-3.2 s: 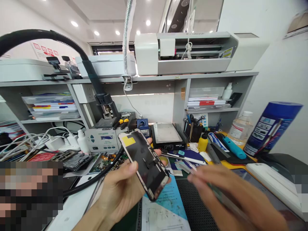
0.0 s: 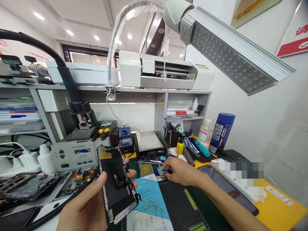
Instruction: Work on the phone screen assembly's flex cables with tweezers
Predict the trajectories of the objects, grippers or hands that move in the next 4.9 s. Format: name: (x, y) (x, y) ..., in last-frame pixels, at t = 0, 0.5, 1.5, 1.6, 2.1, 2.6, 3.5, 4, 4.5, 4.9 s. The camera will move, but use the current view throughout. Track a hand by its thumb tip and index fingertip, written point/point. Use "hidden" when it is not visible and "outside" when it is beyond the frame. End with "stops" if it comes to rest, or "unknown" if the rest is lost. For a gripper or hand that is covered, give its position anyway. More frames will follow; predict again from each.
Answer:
phone screen assembly: (117, 184) (118, 184) (119, 187) (121, 189) (126, 192) (129, 195) stops
thin razor blade: (162, 172) (162, 169) (156, 161) (148, 169) (88, 228) (95, 219) (97, 217) (99, 216) stops
left hand: (114, 172)/(119, 159) (113, 170)/(122, 161) (115, 167)/(139, 170) (117, 167)/(142, 175) (118, 172)/(132, 197) (120, 176)/(143, 202) (120, 175)/(139, 196) (120, 177)/(138, 201) (120, 177)/(137, 196) (119, 178)/(137, 193)
right hand: (165, 174)/(164, 169) (165, 176)/(166, 172) (161, 161)/(160, 167) (154, 167)/(153, 173) (123, 209)/(111, 220) (122, 203)/(112, 210) (124, 203)/(113, 212) (126, 206)/(114, 216) stops

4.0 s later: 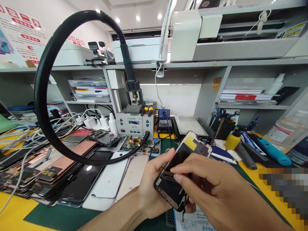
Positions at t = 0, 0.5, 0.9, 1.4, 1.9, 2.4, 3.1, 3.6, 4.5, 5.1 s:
left hand: (171, 151)/(196, 179) (170, 151)/(195, 173) (170, 151)/(193, 171) (170, 151)/(195, 171) (169, 150)/(193, 171) (171, 150)/(192, 172) (170, 151)/(195, 171) (168, 150)/(191, 171) (172, 150)/(192, 175) (172, 152)/(196, 177)
right hand: (181, 177)/(171, 180) (181, 177)/(170, 179) (180, 176)/(170, 180) (180, 177)/(169, 181) (179, 175)/(171, 184) (179, 176)/(171, 184) (179, 177)/(171, 185) (177, 175)/(169, 182) (180, 179)/(172, 187) (181, 177)/(171, 184)

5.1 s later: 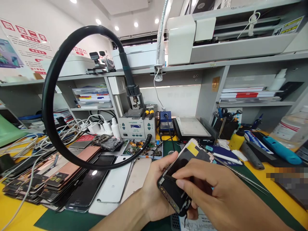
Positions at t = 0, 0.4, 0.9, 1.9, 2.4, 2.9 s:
right hand: (183, 179)/(173, 187) (183, 176)/(175, 184) (180, 177)/(176, 186) (183, 177)/(178, 187) (189, 184)/(177, 192) (189, 186)/(176, 193)

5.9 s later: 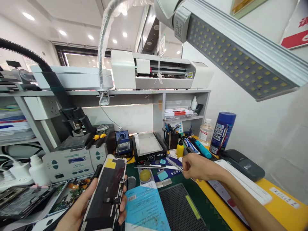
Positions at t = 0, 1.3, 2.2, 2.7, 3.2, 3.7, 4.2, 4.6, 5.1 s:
phone screen assembly: (107, 194) (114, 208) (118, 215) stops
metal tweezers: (177, 166) (158, 208) outside outside outside outside (149, 227) stops
left hand: (108, 178)/(122, 174) (112, 185)/(126, 198) (116, 194)/(131, 209) (116, 194)/(117, 224) (118, 193)/(128, 212) (118, 194)/(123, 219) (118, 193)/(137, 202) (118, 193)/(137, 201) (118, 193)/(140, 198)
right hand: (181, 174)/(184, 174) outside outside outside outside outside outside outside outside

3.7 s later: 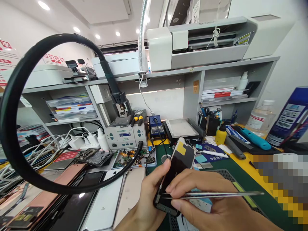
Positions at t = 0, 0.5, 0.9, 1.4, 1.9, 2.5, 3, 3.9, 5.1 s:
phone screen assembly: (175, 175) (175, 176) (175, 176) (175, 176) (174, 175) (170, 171) (170, 172) (172, 172) (173, 173)
metal tweezers: (212, 195) (209, 191) (210, 192) (210, 192) (213, 190) (192, 171) (192, 172) stops
left hand: (169, 160)/(181, 178) (170, 159)/(192, 168) (170, 160)/(192, 168) (170, 160)/(194, 166) (169, 159)/(193, 167) (163, 158)/(170, 198) (163, 158)/(169, 198) (166, 160)/(170, 196) (166, 161)/(169, 200)
right hand: (177, 199)/(172, 203) (178, 199)/(173, 202) (179, 198)/(173, 200) (180, 198)/(174, 200) (178, 196)/(176, 201) (167, 171)/(175, 183) stops

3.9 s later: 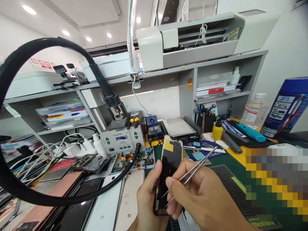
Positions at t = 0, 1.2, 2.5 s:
metal tweezers: (190, 174) (189, 174) (200, 174)
left hand: (162, 163)/(168, 200) (162, 163)/(167, 204) (155, 160)/(165, 203)
right hand: (163, 176)/(171, 184) (163, 176)/(171, 185) (165, 182)/(181, 187)

